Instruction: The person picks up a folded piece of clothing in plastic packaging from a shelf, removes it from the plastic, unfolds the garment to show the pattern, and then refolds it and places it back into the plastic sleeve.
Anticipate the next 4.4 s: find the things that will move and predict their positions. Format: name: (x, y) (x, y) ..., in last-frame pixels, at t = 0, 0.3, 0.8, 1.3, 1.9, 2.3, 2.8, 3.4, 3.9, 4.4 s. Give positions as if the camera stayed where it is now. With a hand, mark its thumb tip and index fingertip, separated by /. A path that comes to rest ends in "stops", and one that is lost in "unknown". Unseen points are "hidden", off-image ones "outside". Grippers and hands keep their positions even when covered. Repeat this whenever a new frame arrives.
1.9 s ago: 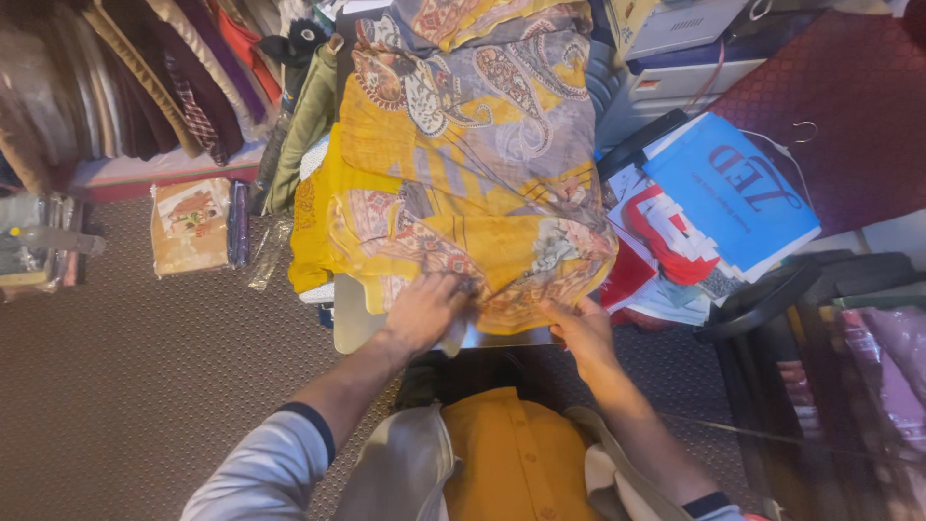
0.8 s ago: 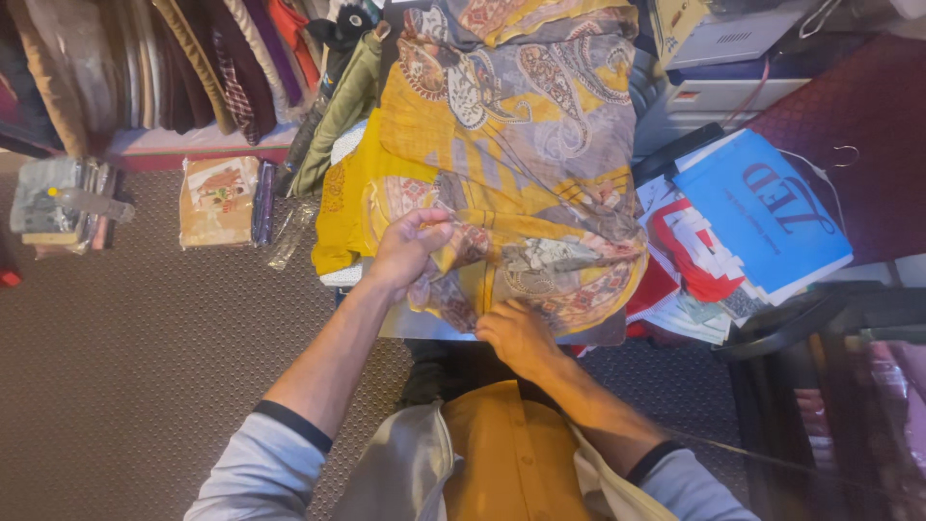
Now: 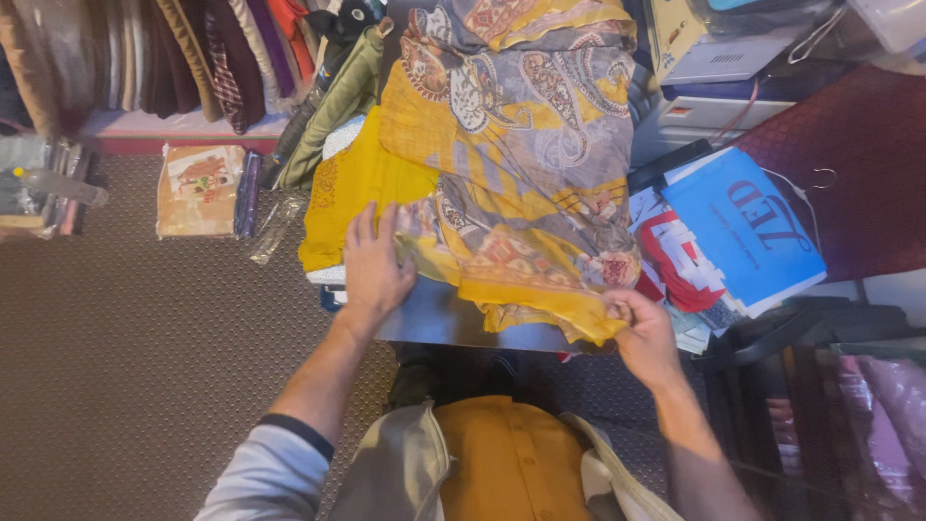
yellow and grey paisley scarf: (509, 174) (511, 174) (514, 170) (506, 176) (511, 176) (511, 185) (506, 193) (509, 173) (508, 170) (509, 165)
left hand: (410, 261)/(402, 207) (407, 246)/(418, 228) (343, 181)/(344, 181) (313, 259)/(318, 255) (404, 278)/(417, 219) (374, 247)/(377, 240) (480, 350)/(492, 331) (481, 252)/(485, 239) (532, 324)/(529, 323) (543, 310)/(540, 312)
right hand: (607, 320)/(596, 296) (634, 326)/(633, 305) (674, 275)/(673, 262) (613, 314)/(607, 302) (650, 272)/(635, 254) (593, 343)/(585, 339) (556, 355)/(548, 345) (581, 246)/(576, 228) (560, 261)/(558, 253) (540, 324)/(538, 311)

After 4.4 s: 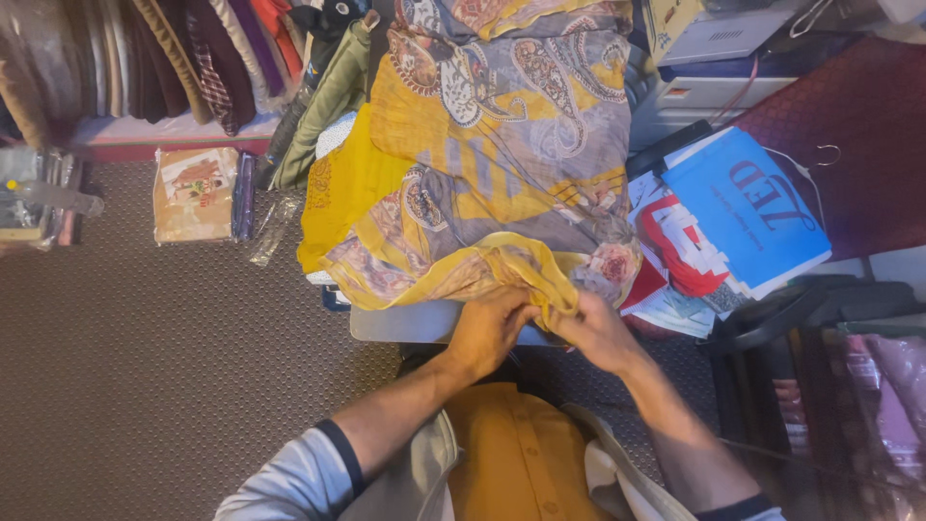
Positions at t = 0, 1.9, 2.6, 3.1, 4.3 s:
yellow and grey paisley scarf: (502, 162) (636, 28) (493, 292) (548, 148) (504, 163)
left hand: (542, 309)/(539, 311) (263, 96)/(303, 93) (319, 432)/(352, 421) (437, 25)/outside (419, 267)/(441, 249)

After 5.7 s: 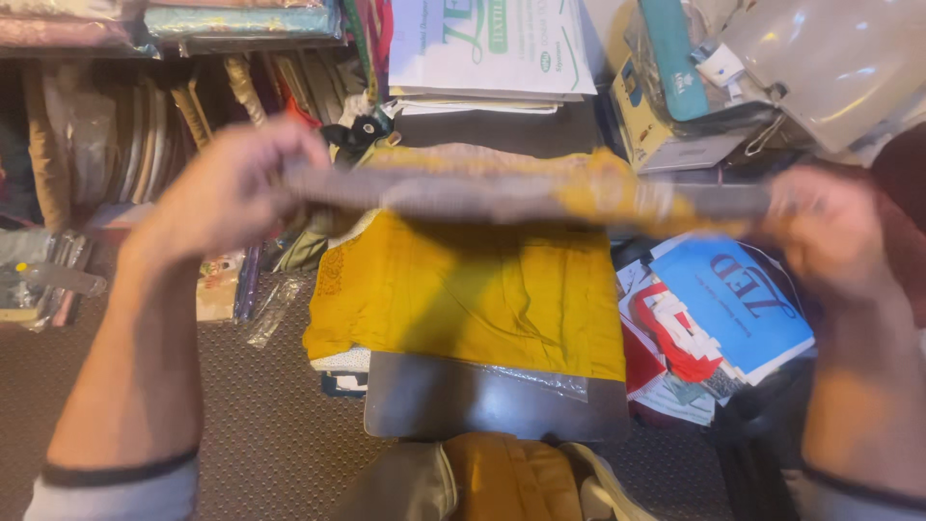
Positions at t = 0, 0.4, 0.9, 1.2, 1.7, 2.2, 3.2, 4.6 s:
yellow and grey paisley scarf: (528, 195) (490, 306) (486, 261) (485, 260) (473, 254) (510, 229) (518, 260) (468, 278)
mustard yellow embroidered garment: (470, 289) (470, 289) (470, 289) (470, 289) (470, 289) (470, 289) (470, 289) (360, 269)
left hand: (315, 189)/(326, 181) (345, 376)/(343, 372) (384, 205)/(363, 186) (398, 268)/(367, 281) (360, 247)/(357, 247) (502, 225)/(505, 222) (494, 296)/(486, 296) (362, 309)/(351, 326)
right hand: (773, 224)/(773, 203) (689, 384)/(668, 384) (607, 221)/(634, 194) (539, 335)/(548, 278) (544, 323)/(537, 282) (584, 241)/(571, 238) (534, 321)/(525, 276) (463, 351)/(456, 323)

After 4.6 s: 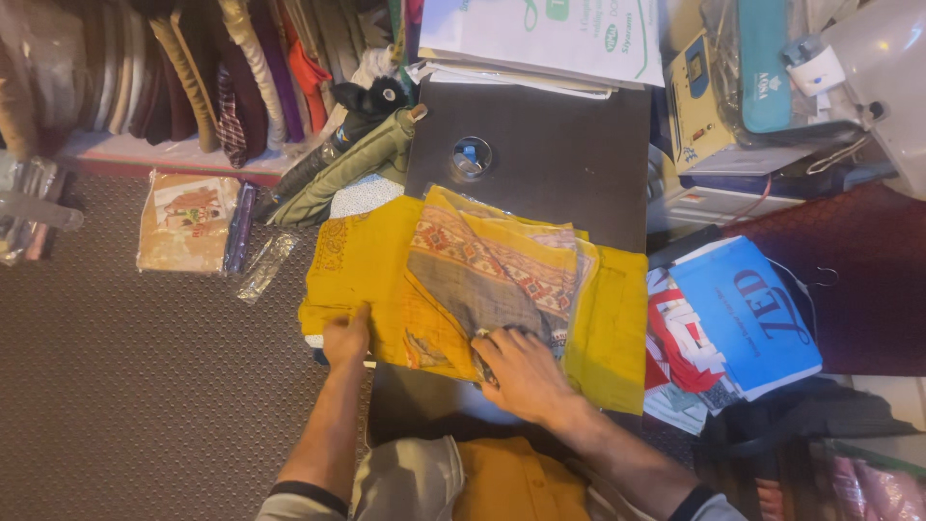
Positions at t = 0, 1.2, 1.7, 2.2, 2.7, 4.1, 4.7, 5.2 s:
yellow and grey paisley scarf: (492, 289) (489, 285) (533, 384) hidden hidden hidden hidden hidden
mustard yellow embroidered garment: (376, 282) (322, 262) (468, 288) (535, 309) (542, 312) stops
left hand: (369, 304)/(354, 317) (191, 244)/(202, 215) (536, 359)/(536, 336) (578, 385)/(570, 375) (581, 383)/(597, 353) (573, 337)/(566, 296) (541, 374)/(540, 354) (568, 391)/(562, 322)
right hand: (482, 377)/(477, 347) (422, 329)/(441, 263) (631, 242)/(573, 237) (677, 332)/(629, 317) (631, 352)/(641, 331) (585, 393)/(602, 356) (558, 352)/(574, 310) (656, 389)/(664, 393)

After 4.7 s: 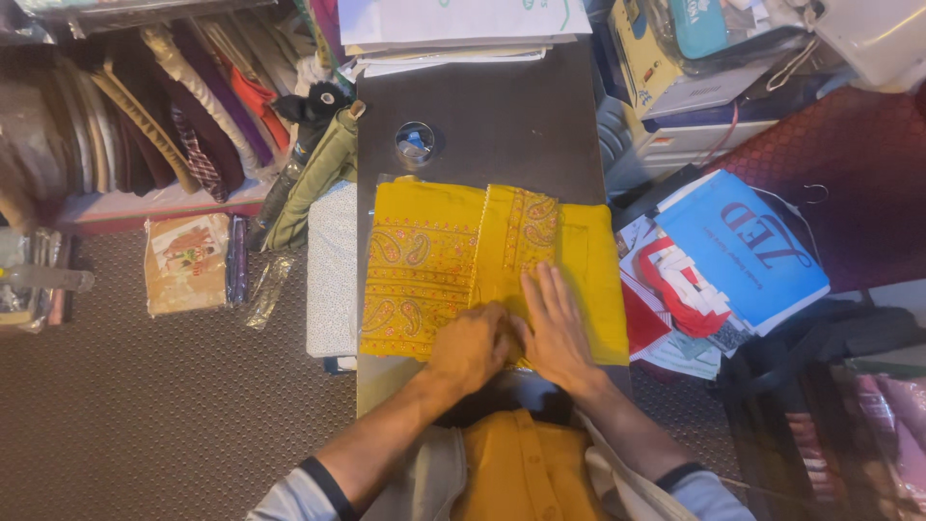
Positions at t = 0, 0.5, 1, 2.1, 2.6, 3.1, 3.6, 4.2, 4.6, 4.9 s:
mustard yellow embroidered garment: (489, 272) (490, 275) (494, 281) (446, 278) (437, 278) (431, 274) (429, 287) (441, 275) (420, 271) (423, 279)
left hand: (505, 339)/(504, 321) (536, 352)/(522, 286) (529, 326)/(512, 275) (345, 238)/(388, 235) (338, 274)/(335, 261) (322, 322)/(324, 322) (335, 298)/(342, 289) (350, 228)/(351, 221) (339, 239)/(340, 216) (328, 304)/(322, 292)
right hand: (518, 315)/(527, 272) (626, 334)/(640, 338) (642, 308)/(628, 325) (456, 345)/(435, 289) (411, 365)/(403, 329) (442, 309)/(459, 254) (383, 239)/(383, 199) (374, 241)/(366, 203) (363, 208)/(360, 201) (373, 199)/(363, 180)

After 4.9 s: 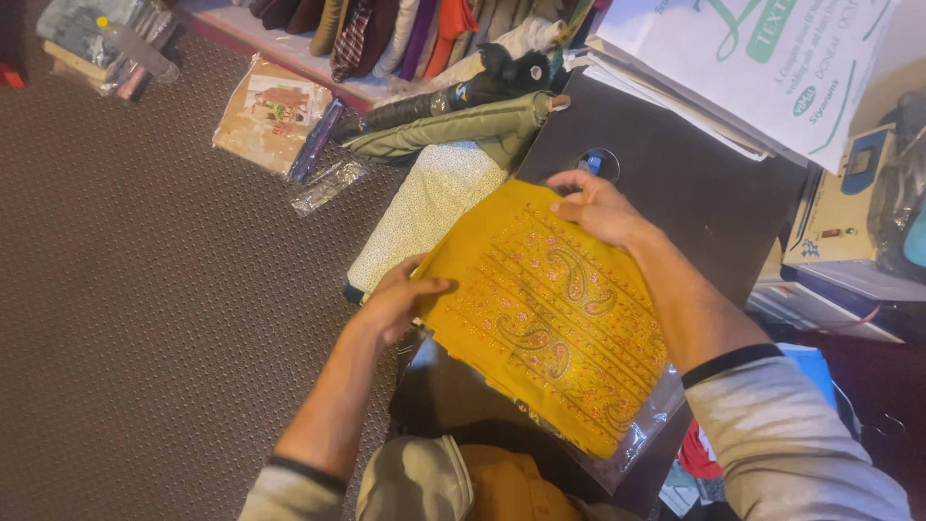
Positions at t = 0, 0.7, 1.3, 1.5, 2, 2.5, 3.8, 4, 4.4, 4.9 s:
mustard yellow embroidered garment: (547, 316) (571, 321) (556, 320) (550, 320) (566, 319) (573, 330) (619, 344) (618, 346) (630, 335) (659, 374)
left hand: (447, 284)/(435, 259) (481, 337)/(465, 299) (455, 331)/(455, 332) (454, 331)/(446, 326) (545, 298)/(545, 249) (515, 262)/(486, 252) (559, 380)/(513, 327) (567, 382)/(519, 335) (598, 431)/(589, 374) (626, 447)/(608, 406)
right hand: (550, 213)/(547, 185) (581, 229)/(559, 207) (541, 210)/(551, 209) (534, 205)/(542, 194) (567, 344)/(600, 309) (600, 406)/(618, 400) (610, 413)/(689, 408) (614, 410)/(678, 399) (599, 410)/(638, 388) (616, 397)/(646, 388)

